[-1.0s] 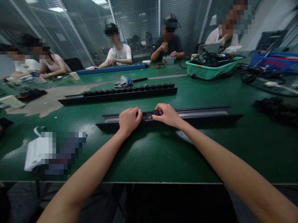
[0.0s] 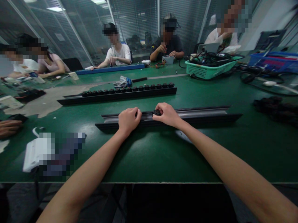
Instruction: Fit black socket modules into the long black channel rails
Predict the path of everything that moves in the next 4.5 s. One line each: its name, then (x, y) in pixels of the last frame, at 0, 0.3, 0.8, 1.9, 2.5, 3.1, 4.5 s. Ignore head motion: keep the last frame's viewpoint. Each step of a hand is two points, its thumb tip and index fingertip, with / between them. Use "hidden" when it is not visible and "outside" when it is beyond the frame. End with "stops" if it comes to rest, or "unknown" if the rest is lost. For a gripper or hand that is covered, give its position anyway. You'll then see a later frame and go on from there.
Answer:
black socket module: (157, 113) (158, 113) (159, 112) (161, 113) (161, 113) (162, 112) (166, 112)
right hand: (153, 116)/(159, 113) (153, 116)/(159, 113) (155, 117)/(160, 114) (157, 116)/(161, 113) (158, 116)/(163, 113) stops

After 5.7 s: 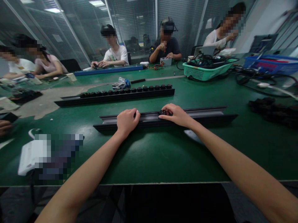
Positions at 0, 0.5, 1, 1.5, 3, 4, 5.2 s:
black socket module: (166, 113) (167, 113) (167, 113) (168, 113) (169, 113) (170, 113) (173, 112)
right hand: (160, 117)/(163, 114) (161, 116)/(166, 115) (162, 116)/(167, 114) (164, 115)/(168, 114) (164, 116)/(168, 114) (166, 115)/(170, 113) (169, 115)/(173, 113)

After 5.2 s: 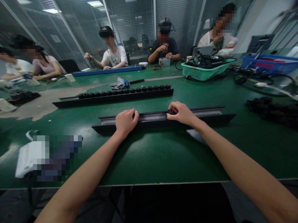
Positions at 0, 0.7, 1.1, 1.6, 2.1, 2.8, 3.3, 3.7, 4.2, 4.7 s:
black socket module: (171, 112) (174, 112) (175, 111) (176, 112) (176, 111) (177, 113) (178, 112) (180, 112) stops
right hand: (168, 115)/(172, 113) (169, 117)/(173, 112) (170, 116)/(174, 112) (172, 115)/(176, 112) (171, 116)/(175, 112) (172, 117)/(172, 113) (173, 115)/(174, 113) (174, 114)/(176, 112) (176, 114)/(179, 113) (173, 115)/(179, 112)

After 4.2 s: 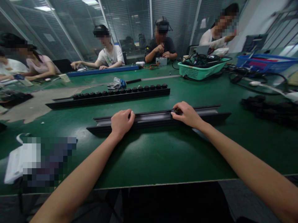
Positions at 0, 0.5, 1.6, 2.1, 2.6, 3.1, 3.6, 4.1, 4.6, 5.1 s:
black socket module: (176, 111) (177, 112) (179, 111) (180, 111) (181, 111) (183, 110) (185, 110) (185, 110) (186, 110) (187, 110)
right hand: (172, 114)/(175, 113) (169, 115)/(175, 112) (173, 112)/(177, 112) (173, 113)/(176, 112) (173, 114)/(177, 112) (176, 112)/(181, 112) (178, 112)/(182, 111) (178, 113)/(181, 112) (179, 112)/(183, 111) (180, 112)/(184, 111)

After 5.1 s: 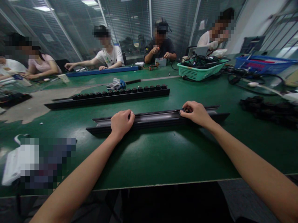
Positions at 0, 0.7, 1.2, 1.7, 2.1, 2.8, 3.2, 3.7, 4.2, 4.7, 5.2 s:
black socket module: (187, 110) (188, 110) (187, 111) (188, 110) (189, 110) (190, 110) (191, 110) (192, 109) (194, 109) stops
right hand: (180, 112)/(184, 111) (181, 113)/(184, 112) (179, 112)/(185, 111) (181, 111)/(186, 111) (183, 112)/(187, 110) (184, 112)/(188, 111) (184, 112)/(188, 111) (186, 111)/(190, 110) stops

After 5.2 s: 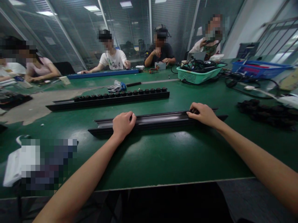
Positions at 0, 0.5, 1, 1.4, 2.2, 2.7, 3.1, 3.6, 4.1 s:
black socket module: (195, 111) (196, 112) (198, 111) (199, 111) (201, 111) (202, 111) (203, 111) (205, 110) (207, 110)
right hand: (188, 113)/(192, 113) (189, 113)/(191, 113) (193, 112)/(195, 113) (194, 112)/(196, 113) (193, 112)/(196, 112) (195, 112)/(198, 111) (197, 112)/(199, 111) (199, 111)/(201, 111) (200, 111)/(203, 111)

